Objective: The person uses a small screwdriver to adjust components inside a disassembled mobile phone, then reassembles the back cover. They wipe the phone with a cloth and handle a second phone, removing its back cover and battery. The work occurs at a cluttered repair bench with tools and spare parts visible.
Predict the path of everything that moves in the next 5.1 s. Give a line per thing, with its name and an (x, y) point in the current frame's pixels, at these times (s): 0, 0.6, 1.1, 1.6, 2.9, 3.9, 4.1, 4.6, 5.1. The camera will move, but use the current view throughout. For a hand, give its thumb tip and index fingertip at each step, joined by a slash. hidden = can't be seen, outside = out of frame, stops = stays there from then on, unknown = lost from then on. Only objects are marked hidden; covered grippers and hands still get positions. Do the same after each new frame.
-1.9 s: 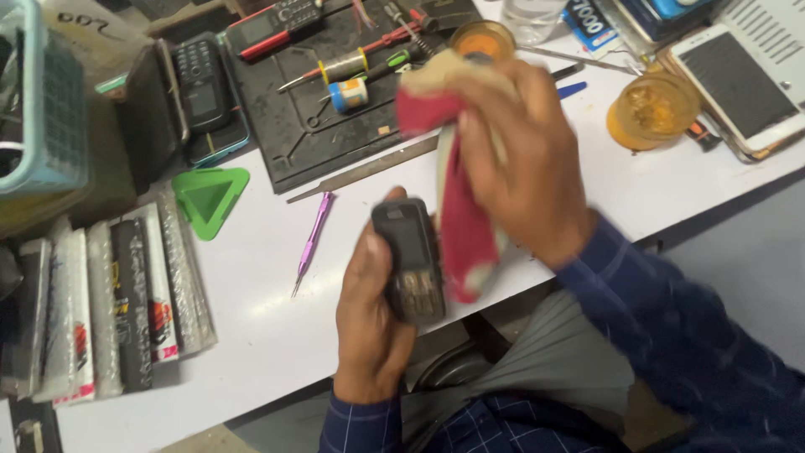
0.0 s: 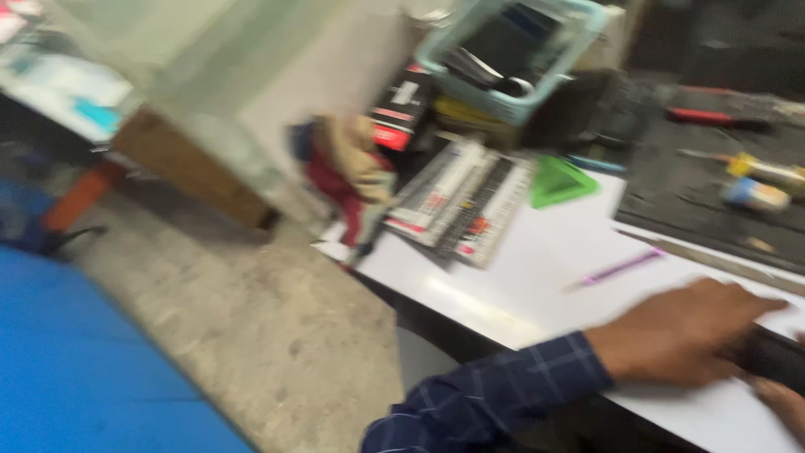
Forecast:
black keypad phone body: (774, 359) (729, 397) (726, 397) (756, 414) (790, 418) (744, 384) (740, 381) (725, 373) (729, 374)
grey phone back cover: (774, 356) (712, 399) (706, 401) (737, 417) (530, 230) (559, 242) stops
black phone battery: hidden hidden hidden hidden (799, 406) (733, 389) (737, 388) outside outside
left hand: (737, 372)/(782, 309) (684, 405)/(711, 341) (675, 406)/(685, 332) (730, 386)/(725, 330) (533, 229)/(513, 199) (706, 353)/(747, 364) (703, 358)/(739, 361) (687, 341)/(730, 352) (684, 333)/(733, 353)
right hand: (719, 378)/(749, 329) outside/(777, 413) outside (731, 436)/(748, 403) outside/(786, 418) (778, 421)/(795, 394) (756, 414)/(777, 387) outside outside

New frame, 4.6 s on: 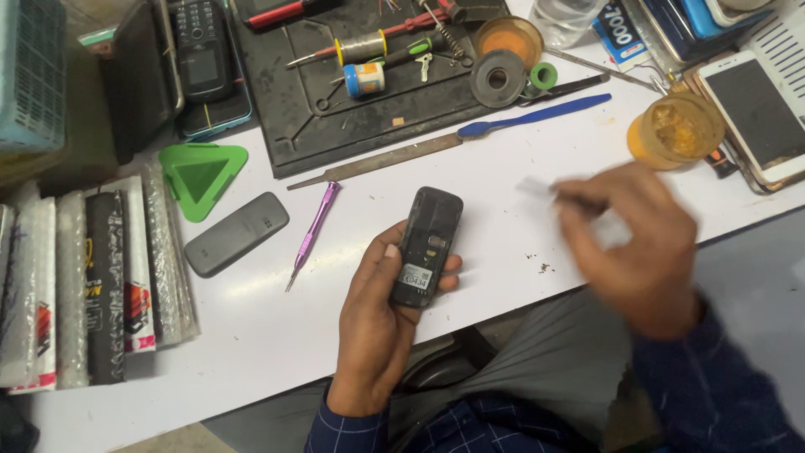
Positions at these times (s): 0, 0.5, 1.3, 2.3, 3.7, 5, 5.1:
black keypad phone body: (426, 247) (428, 246) (446, 271) (480, 240) (468, 243) (462, 259) (466, 257)
black phone battery: (553, 193) (595, 149) stops
left hand: (388, 246)/(422, 224) (380, 242)/(423, 224) (408, 260)/(445, 247) (419, 270)/(446, 239) (424, 275)/(425, 227) (408, 258)/(407, 212) (413, 257)/(412, 212)
right hand: (563, 209)/(565, 184) (543, 205)/(547, 162) (506, 230)/(473, 225) (553, 210)/(527, 199) (536, 237)/(514, 200) (480, 283)/(458, 240) (484, 285)/(463, 239)

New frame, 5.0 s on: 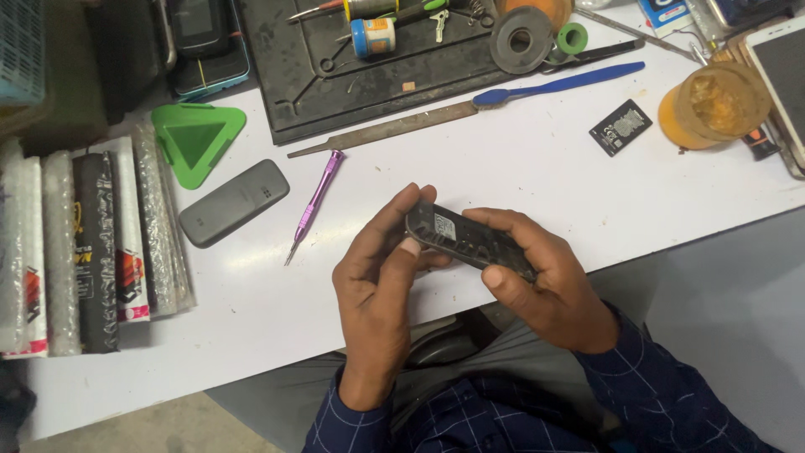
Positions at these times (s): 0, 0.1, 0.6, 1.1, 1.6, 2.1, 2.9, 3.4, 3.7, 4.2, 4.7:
black keypad phone body: (470, 244) (475, 243) (480, 248) (483, 248) (481, 242) (493, 231) (453, 253) (477, 258) (478, 265) (476, 264) (459, 239)
left hand: (412, 242)/(412, 190) (417, 240)/(417, 190) (418, 244)/(425, 194) (419, 245)/(438, 190) (430, 244)/(438, 179) (488, 262)/(441, 164) (424, 284)/(472, 229) (473, 282)/(482, 228) (481, 289)/(481, 233) (475, 288)/(479, 235) (445, 256)/(465, 223)
right hand: (490, 272)/(467, 222) (493, 274)/(473, 222) (496, 283)/(482, 221) (496, 287)/(498, 216) (488, 285)/(505, 211) (513, 269)/(497, 210) (551, 222)/(530, 209) (536, 222)/(529, 213) (536, 230)/(530, 206) (522, 217)/(520, 204) (506, 212)/(507, 196)

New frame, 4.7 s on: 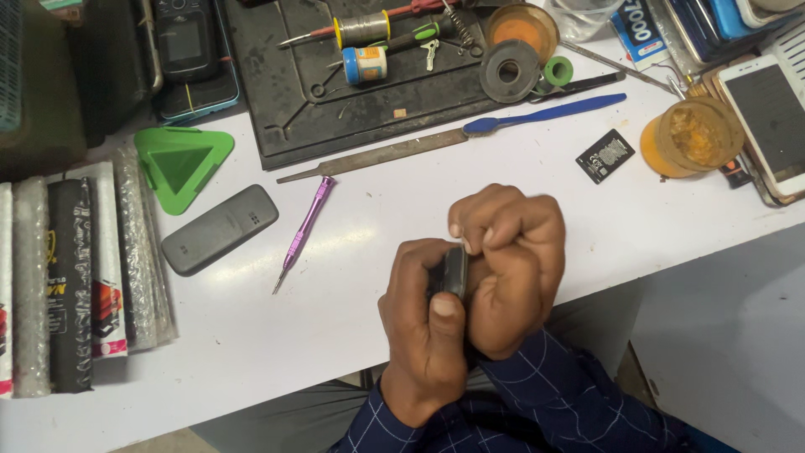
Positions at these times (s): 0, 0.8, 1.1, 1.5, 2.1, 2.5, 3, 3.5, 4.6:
black keypad phone body: (452, 274) (469, 264) (466, 270) (455, 298) (450, 289) (439, 291) (452, 290) (448, 282) (460, 326)
left hand: (439, 295)/(456, 256) (465, 270)/(471, 265) (467, 262)/(475, 267) (429, 251)/(440, 224) (402, 273)/(406, 221) (397, 273)/(408, 237) (432, 281)/(430, 234) (421, 271)/(413, 205) (463, 262)/(483, 252)
right hand: (496, 247)/(498, 233) (504, 254)/(505, 253) (501, 263)/(501, 259) (510, 240)/(504, 193) (484, 321)/(445, 281) (478, 327)/(453, 280) (474, 336)/(454, 283) (467, 331)/(449, 275) (515, 243)/(517, 234)

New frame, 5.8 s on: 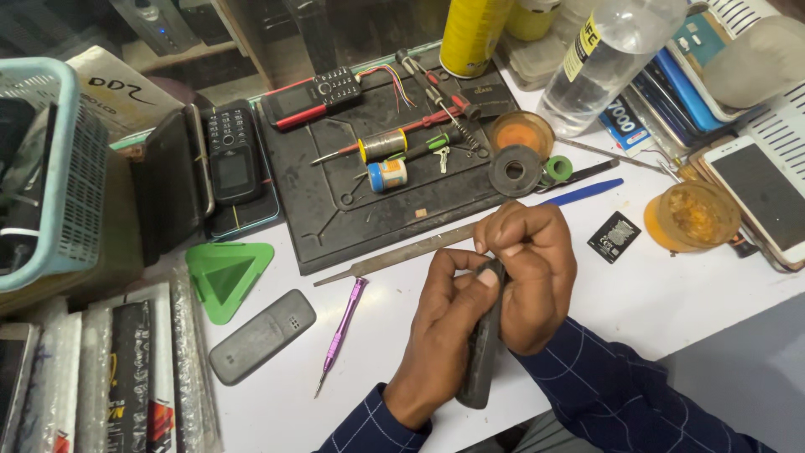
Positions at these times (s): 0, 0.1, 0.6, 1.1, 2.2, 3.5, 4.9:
black keypad phone body: (483, 333) (479, 328) (470, 329) (480, 333) (480, 332) (495, 311) (495, 287)
left hand: (481, 277)/(486, 268) (478, 270)/(486, 267) (470, 263)/(490, 273) (472, 270)/(488, 279) (472, 273)/(485, 282) (487, 278)/(493, 294) (470, 316)/(477, 245)
right hand: (508, 245)/(507, 236) (507, 240)/(506, 230) (498, 250)/(489, 235) (507, 249)/(499, 236) (502, 240)/(490, 233) (542, 223)/(532, 225) (569, 174)/(519, 199)

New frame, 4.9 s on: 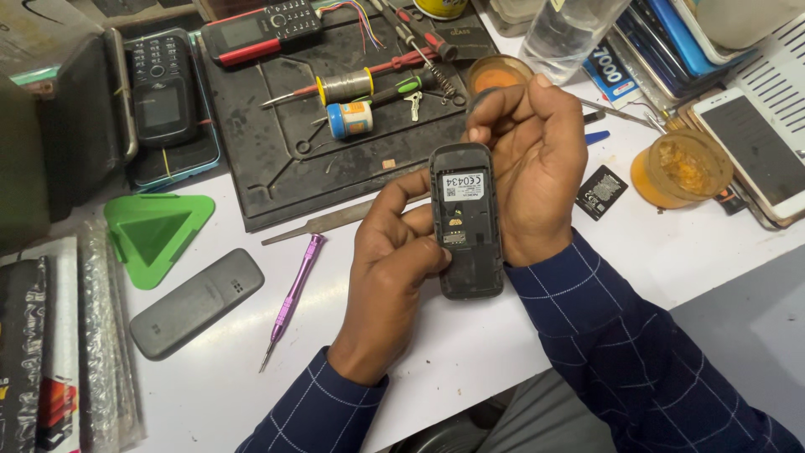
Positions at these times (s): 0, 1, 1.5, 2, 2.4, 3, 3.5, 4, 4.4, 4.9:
black keypad phone body: (467, 220) (413, 226) (387, 198) (387, 193) (382, 181) (382, 163) (382, 199) (398, 232) stops
left hand: (438, 252)/(448, 175) (387, 172)/(436, 175) (313, 151)/(392, 176) (310, 149)/(379, 178) (333, 153)/(351, 147) (345, 159)/(331, 91) (364, 179)/(346, 121) (375, 177)/(424, 205) (379, 180)/(422, 201) (381, 176)/(419, 196)
right hand: (551, 83)/(495, 117) (512, 108)/(466, 143) (473, 133)/(437, 158) (465, 142)/(432, 166) (449, 154)/(418, 166) (410, 196)/(381, 149) (410, 212)/(385, 164) (432, 170)/(414, 171) (424, 160)/(416, 173) (427, 159)/(411, 171)

